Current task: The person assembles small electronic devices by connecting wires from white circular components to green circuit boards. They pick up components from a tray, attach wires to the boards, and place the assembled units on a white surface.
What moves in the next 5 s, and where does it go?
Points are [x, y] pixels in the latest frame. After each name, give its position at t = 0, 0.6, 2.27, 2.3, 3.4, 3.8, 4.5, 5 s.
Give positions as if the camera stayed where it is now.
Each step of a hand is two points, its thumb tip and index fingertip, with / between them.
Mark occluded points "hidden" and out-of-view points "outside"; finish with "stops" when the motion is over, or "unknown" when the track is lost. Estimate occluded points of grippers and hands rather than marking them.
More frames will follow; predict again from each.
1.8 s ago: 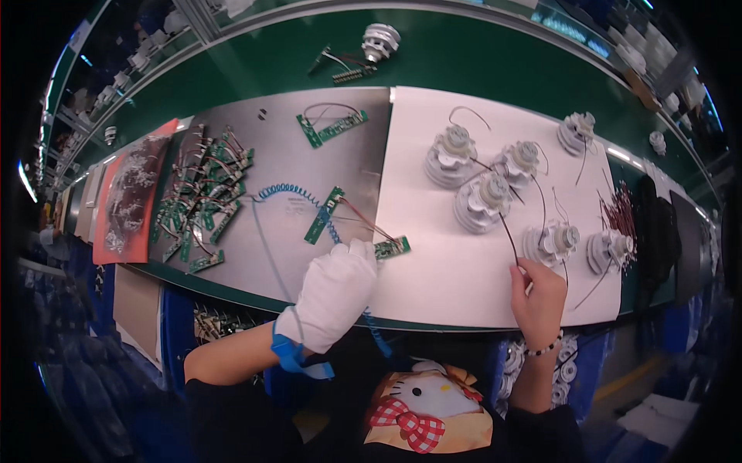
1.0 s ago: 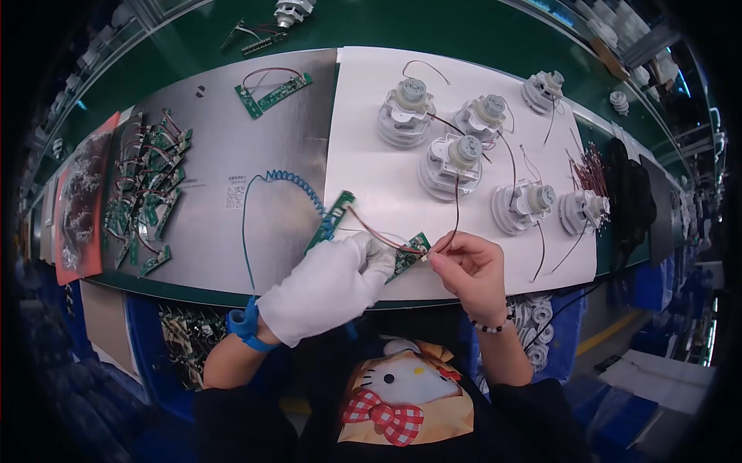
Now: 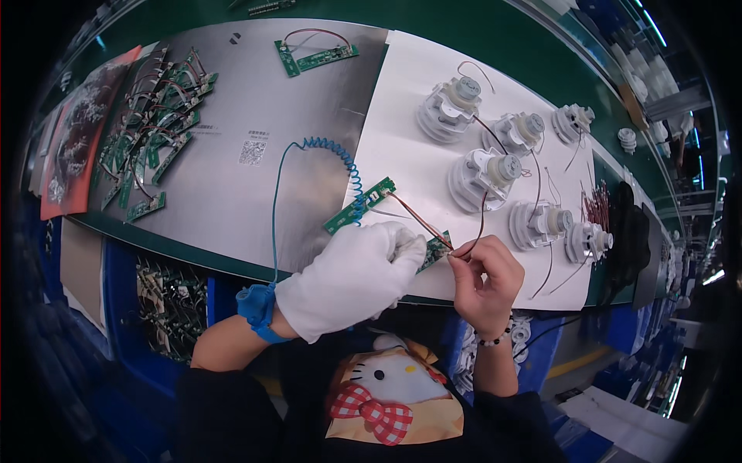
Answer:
wired pair of green circuit boards: [392, 220] [400, 232] [362, 256] [364, 257] [371, 256] [367, 256] [370, 240] [365, 246]
left hand: [419, 246]/[408, 272] [436, 275]/[435, 266] [371, 282]/[365, 282] [372, 284]/[366, 284] [380, 286]/[376, 286] [380, 288]/[376, 288] [379, 273]/[382, 263] [369, 280]/[378, 272]
right hand: [453, 256]/[458, 254] [456, 265]/[463, 264] [514, 192]/[538, 191] [517, 196]/[540, 191] [561, 187]/[582, 152] [561, 218]/[555, 194] [468, 263]/[461, 256] [455, 262]/[452, 258]

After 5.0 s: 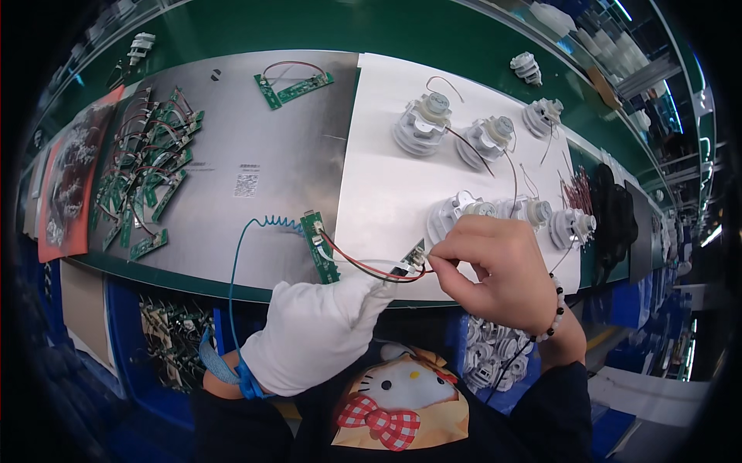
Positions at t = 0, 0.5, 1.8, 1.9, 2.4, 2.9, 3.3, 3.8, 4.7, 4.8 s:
white round motor unit: [452, 218] [452, 218] outside outside [384, 4] stops
wired pair of green circuit boards: [359, 260] [363, 266] outside [351, 9] [308, 12] stops
white round motor unit: [525, 68] [525, 68] [525, 68] [525, 68] [453, 26] [376, 44] [400, 194] [372, 200] [382, 207] [382, 209]
red and black lead wire: hidden hidden hidden hidden hidden hidden hidden [572, 208] [438, 274] [429, 264]
left hand: [368, 290]/[374, 281] [377, 304]/[380, 287] [313, 238]/[313, 222] [315, 240]/[315, 225] [313, 246]/[310, 234] [304, 240]/[303, 231] [304, 246]/[302, 227] [301, 226]/[300, 204] [416, 191]/[382, 192] [401, 176]/[368, 175]
right hand: [443, 264]/[439, 260] [433, 260]/[439, 243] outside [410, 16]/outside [448, 55]/[467, 38] [398, 78]/[355, 46] [394, 257]/[369, 218] [563, 220]/[567, 215] [446, 283]/[450, 279] [439, 277]/[442, 270]

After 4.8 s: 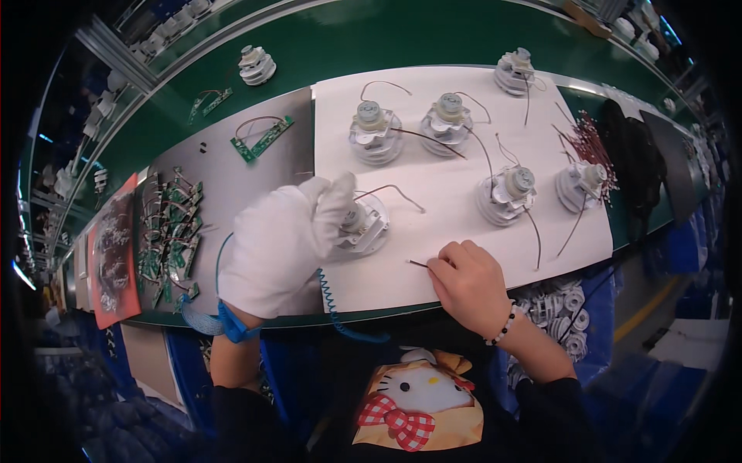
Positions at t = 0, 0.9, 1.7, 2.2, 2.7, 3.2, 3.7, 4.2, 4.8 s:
red and black lead wire: [423, 265] [423, 258] [408, 261] [385, 245] [399, 251] [402, 256] [395, 279] [399, 270] [402, 270]
wired pair of green circuit boards: [260, 139] [260, 139] [260, 139] [260, 139] [267, 134] [278, 124] [258, 196] [331, 312] [335, 311]
left hand: [345, 195]/[324, 202] [362, 222]/[361, 191] [363, 224]/[359, 191] [363, 222]/[353, 188] [259, 140]/[256, 134] [278, 128]/[273, 125] [252, 205]/[251, 204] [341, 324]/[340, 322] [355, 325]/[350, 321]
right hand: [438, 276]/[437, 269] [406, 256]/[410, 254] [380, 239]/[377, 242] [376, 235]/[370, 238] [423, 279]/[408, 276] [422, 289]/[413, 290] [409, 327]/[408, 323] [375, 312]/[379, 307] [379, 307]/[387, 305]

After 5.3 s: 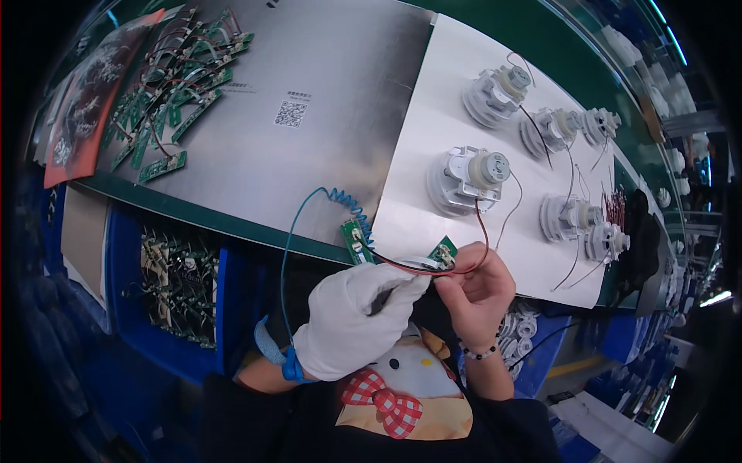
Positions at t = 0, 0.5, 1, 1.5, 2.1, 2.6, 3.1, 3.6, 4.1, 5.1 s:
white round motor unit: [466, 179] [466, 179] [466, 179] [466, 179] [466, 179] [466, 179] [466, 179] [466, 179] [466, 179] [422, 85]
red and black lead wire: [485, 244] [476, 246] [467, 247] [471, 246] [480, 232] [486, 225] [486, 227] [484, 220] [483, 226] [401, 125]
wired pair of green circuit boards: [398, 255] [391, 263] [373, 251] [380, 253] [394, 257] [401, 255] [409, 256] [409, 253] [410, 264] [347, 176]
left hand: [418, 285]/[413, 277] [413, 294]/[411, 284] [389, 273]/[386, 267] [396, 277]/[394, 268] [419, 285]/[417, 276] [426, 288]/[426, 277] [429, 291]/[430, 275] [426, 289]/[434, 275] [417, 302]/[438, 287] [424, 71]/[410, 59]
right hand: [437, 275]/[450, 255] [441, 279]/[437, 266] [497, 249]/[501, 242] [499, 233]/[502, 235] [473, 260]/[477, 257] [470, 259]/[475, 255] [472, 265]/[476, 263] [468, 265]/[468, 255] [466, 265]/[468, 241] [465, 253]/[476, 256]

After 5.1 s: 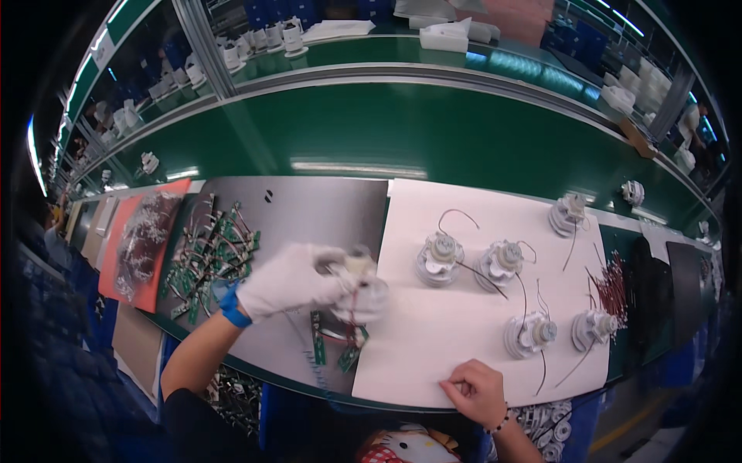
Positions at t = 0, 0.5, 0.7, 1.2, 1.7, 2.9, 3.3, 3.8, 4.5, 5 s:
white round motor unit: [359, 289] [322, 121] [322, 117] [205, 130] stops
wired pair of green circuit boards: [337, 344] [340, 148] [207, 147] stops
white round motor unit: [439, 259] [439, 259] [439, 259] [457, 268] [430, 334] stops
wired pair of green circuit boards: [211, 326] [211, 326] [211, 326] [211, 326] [211, 326] [353, 368] [379, 373] [381, 375] [385, 380] [382, 381]
left hand: [357, 280]/[357, 259] [339, 111]/[327, 118] [349, 122]/[326, 107] [470, 277]/[470, 245] [158, 353]/[149, 343] [359, 386]/[355, 383] [400, 393]/[394, 387] [409, 397]/[401, 395] [413, 398]/[404, 402] [404, 401]/[397, 400]
right hand: [443, 383]/[452, 384] [432, 399]/[441, 392] [469, 405]/[477, 390] [494, 327]/[501, 311] [471, 359]/[468, 363] [428, 392]/[429, 390] [422, 384]/[425, 383] [427, 387]/[431, 385] [432, 393]/[425, 383] [429, 392]/[424, 384]

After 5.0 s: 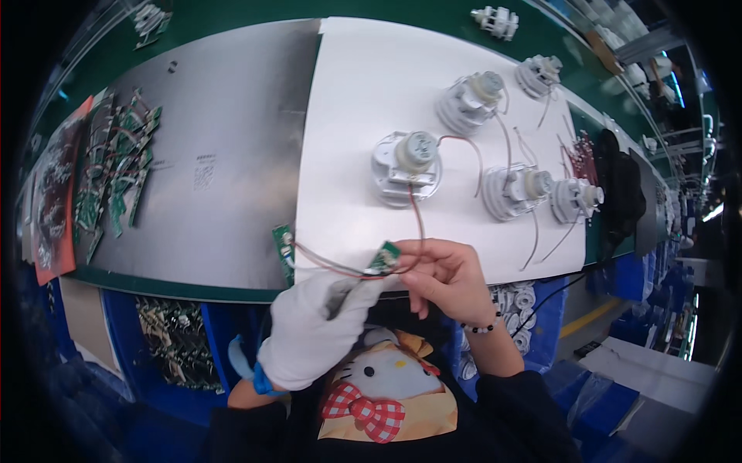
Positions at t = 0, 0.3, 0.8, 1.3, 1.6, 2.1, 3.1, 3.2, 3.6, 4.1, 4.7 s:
white round motor unit: [407, 168] [407, 168] [407, 168] [407, 168] [407, 168] [407, 168] [407, 168] [407, 168] [407, 168] [415, 149] outside
wired pair of green circuit boards: [335, 260] [310, 255] [319, 259] [330, 258] [332, 260] [331, 265] [363, 255] [366, 260] [304, 223] [259, 138] [404, 47]
left hand: [370, 286]/[360, 286] [339, 274]/[335, 273] [352, 280]/[345, 276] [375, 283]/[365, 274] [384, 290]/[371, 282] [382, 276]/[388, 255] [408, 276]/[414, 240] [409, 276]/[412, 241] [275, 165]/[252, 136] [425, 154]/[412, 102] outside
right hand: [401, 269]/[392, 259] [487, 182]/[489, 177] [472, 191]/[460, 186] [434, 237]/[444, 237] [408, 248]/[431, 253] [406, 252]/[427, 263] [440, 231]/[439, 210] [434, 227]/[424, 213] [458, 236]/[454, 215] [384, 276]/[388, 253] [366, 316]/[348, 281]

